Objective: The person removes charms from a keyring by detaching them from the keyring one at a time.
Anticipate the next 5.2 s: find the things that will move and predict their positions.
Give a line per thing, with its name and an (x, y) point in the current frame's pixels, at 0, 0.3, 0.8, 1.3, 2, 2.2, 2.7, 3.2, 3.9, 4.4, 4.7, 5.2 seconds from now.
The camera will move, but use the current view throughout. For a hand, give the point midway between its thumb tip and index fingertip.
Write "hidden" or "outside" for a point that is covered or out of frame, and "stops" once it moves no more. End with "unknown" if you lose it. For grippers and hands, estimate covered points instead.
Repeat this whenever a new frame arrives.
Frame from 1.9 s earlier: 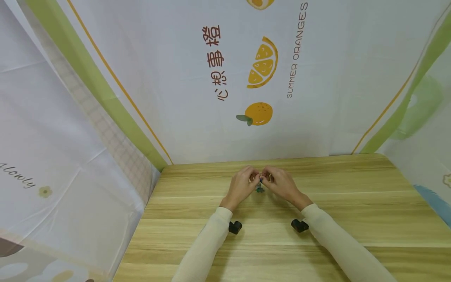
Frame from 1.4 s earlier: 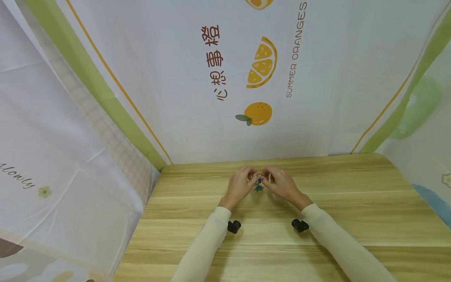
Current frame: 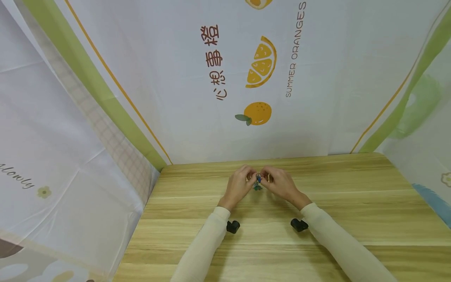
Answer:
blue charm with small ring: (259, 179) (259, 178) (260, 179) (265, 179) (270, 176) (275, 175) (280, 173) (287, 172) (295, 174) (301, 173) (304, 173) (305, 174)
right hand: (259, 179) (259, 177) (261, 174) (263, 171) (271, 167) (273, 166) (280, 165) (288, 164) (297, 166) (304, 165) (308, 165) (313, 168)

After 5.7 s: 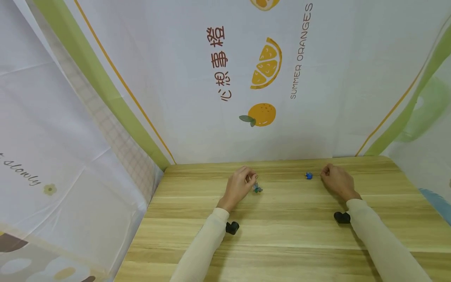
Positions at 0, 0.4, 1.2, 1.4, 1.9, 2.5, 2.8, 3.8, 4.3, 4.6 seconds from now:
right hand: (321, 174) (322, 175) (317, 173) (312, 172) (286, 173) (265, 178) (259, 183) (257, 181) stops

